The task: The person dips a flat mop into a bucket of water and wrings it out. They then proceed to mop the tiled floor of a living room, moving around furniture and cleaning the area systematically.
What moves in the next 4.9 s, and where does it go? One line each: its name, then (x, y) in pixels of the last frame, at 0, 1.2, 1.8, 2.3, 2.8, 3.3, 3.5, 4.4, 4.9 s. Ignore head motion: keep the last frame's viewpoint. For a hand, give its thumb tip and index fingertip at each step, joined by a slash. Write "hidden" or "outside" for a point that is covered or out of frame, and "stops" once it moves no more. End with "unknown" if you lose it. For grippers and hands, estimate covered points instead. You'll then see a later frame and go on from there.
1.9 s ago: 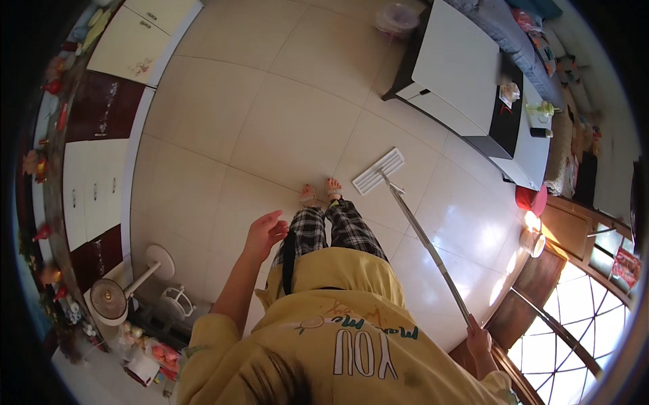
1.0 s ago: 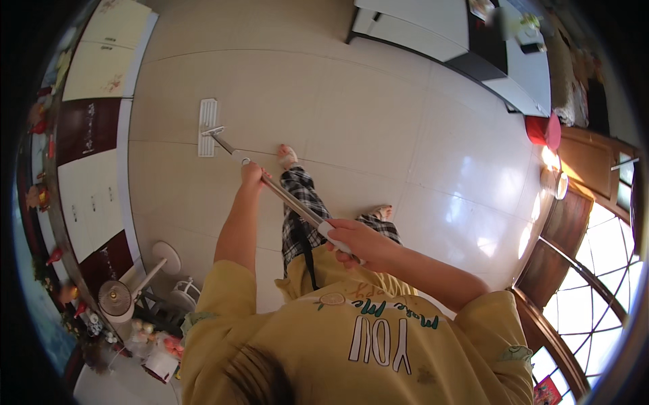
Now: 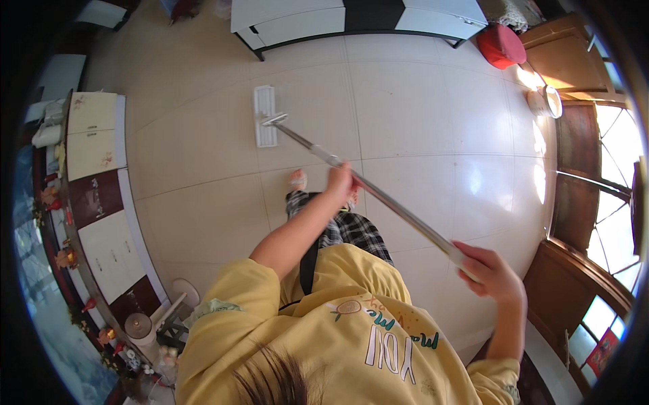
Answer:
flat mop with metal handle: (327, 157) (400, 77) (222, 56) (234, 68) (331, 95) (404, 109) (310, 89) (372, 68) (386, 57)
left hand: (347, 162)/(353, 170) (442, 104)/(444, 112) (237, 73)/(239, 77) (253, 91)/(251, 91) (364, 119)/(362, 120) (447, 152)/(444, 155) (349, 118)/(347, 120) (415, 99)/(413, 101) (404, 85)/(404, 85)
right hand: (467, 261)/(454, 249) (593, 165)/(577, 162) (260, 83)/(259, 87) (267, 113)/(267, 118) (462, 159)/(449, 161) (560, 239)/(544, 233) (467, 149)/(448, 147) (539, 140)/(522, 141) (498, 115)/(486, 115)

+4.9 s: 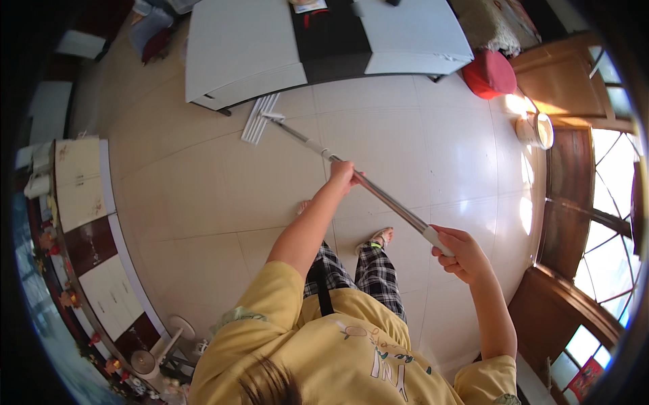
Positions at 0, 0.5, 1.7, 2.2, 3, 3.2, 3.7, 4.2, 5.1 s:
flat mop with metal handle: (324, 153) (508, 221) (491, 219) (298, 166) (433, 218) (290, 213) (160, 195) (144, 130) (125, 93)
left hand: (355, 167)/(354, 168) (513, 250)/(512, 250) (503, 241)/(501, 245) (319, 172)/(319, 174) (463, 237)/(462, 243) (344, 218)/(344, 220) (206, 186)/(209, 190) (163, 140)/(163, 142) (131, 98)/(131, 98)
right hand: (444, 237)/(431, 231) (534, 348)/(531, 336) (538, 355)/(539, 338) (408, 244)/(399, 232) (525, 359)/(525, 338) (467, 306)/(455, 287) (218, 225)/(219, 214) (172, 130)/(187, 140) (214, 79)/(220, 86)

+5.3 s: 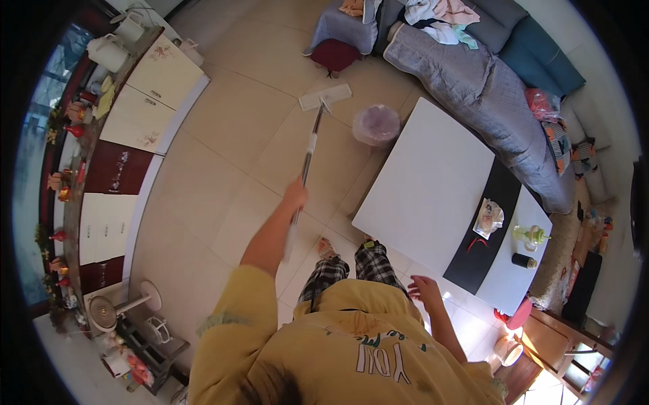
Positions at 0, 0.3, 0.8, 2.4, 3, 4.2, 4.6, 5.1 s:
flat mop with metal handle: (309, 154) (306, 217) (350, 141) (309, 185) (376, 114) (289, 150) (290, 203) (294, 273)
left hand: (303, 189)/(304, 181) (289, 287)/(284, 270) (345, 172)/(345, 162) (280, 250)/(276, 232) (361, 139)/(359, 127) (290, 192)/(283, 181) (285, 267)/(276, 250) (302, 354)/(288, 342)
right hand: (417, 277)/(411, 278) (414, 242)/(408, 243) (428, 278)/(422, 278) (405, 324)/(404, 326) (394, 330)/(392, 333) unknown

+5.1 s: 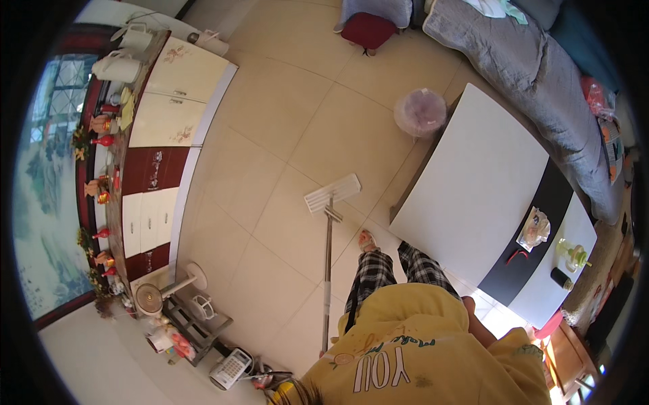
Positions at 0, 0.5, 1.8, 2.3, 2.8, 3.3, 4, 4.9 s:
flat mop with metal handle: (328, 275) (295, 114) (332, 169) (324, 251) (354, 243) (363, 187) (339, 245) (346, 244)
small waste bin with pink liner: (420, 112) (420, 112) (420, 112) (420, 112) (420, 112) (421, 74) (417, 65) (417, 65)
left hand: (325, 354)/(314, 341) (308, 134)/(307, 136) (320, 229)/(314, 210) (286, 324)/(287, 305) (313, 302)/(314, 283) (343, 246)/(341, 228) (302, 310)/(304, 292) (314, 302)/(313, 283)

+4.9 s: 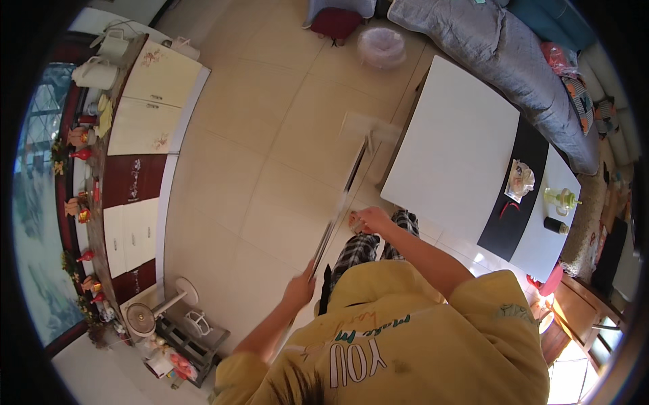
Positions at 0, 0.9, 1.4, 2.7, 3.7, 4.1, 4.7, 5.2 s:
flat mop with metal handle: (339, 211) (338, 196) (337, 212) (313, 209) (359, 178) (392, 116) (323, 202) (397, 101)
left hand: (315, 279)/(311, 258) (297, 308)/(294, 290) (291, 340)/(287, 318) (252, 354)/(245, 325) (324, 306)/(316, 284) (372, 209)/(365, 191) (278, 348)/(269, 326) (390, 189)/(381, 175)
right hand: (358, 211)/(360, 221) (315, 232)/(321, 241) (311, 256)/(314, 269) (284, 249)/(286, 253) (339, 211)/(343, 221) (375, 140)/(377, 152) (297, 245)/(305, 253) (387, 125)/(387, 134)

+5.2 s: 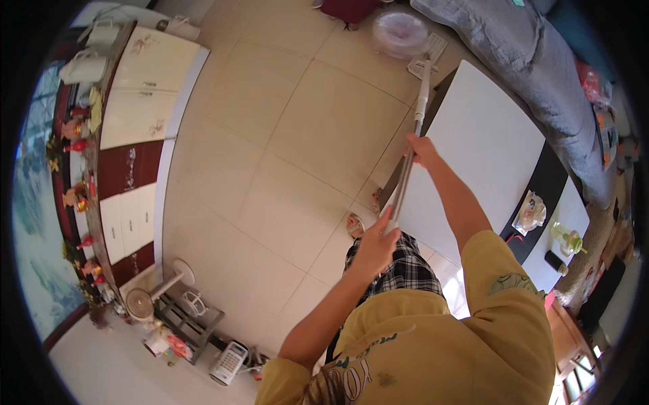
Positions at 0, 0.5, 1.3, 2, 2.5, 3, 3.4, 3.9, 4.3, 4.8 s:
flat mop with metal handle: (419, 119) (293, 240) (318, 217) (316, 237) (311, 190) (322, 209) (287, 184) (289, 309) (313, 249) (304, 252)
left hand: (390, 238)/(384, 215) (292, 375)/(281, 359) (315, 351)/(304, 331) (300, 371)/(310, 358) (319, 318)/(320, 304) (306, 338)/(313, 323) (297, 300)/(301, 284) outside/(322, 401) (263, 368)/(267, 350) (239, 365)/(242, 350)
right hand: (402, 138)/(401, 148) (281, 271)/(290, 282) (311, 243)/(321, 254) (316, 285)/(326, 293) (328, 231)/(330, 227) (324, 242)/(332, 243) (299, 202)/(311, 204) (306, 340)/(313, 341) (305, 271)/(314, 278) (285, 273)/(292, 285)

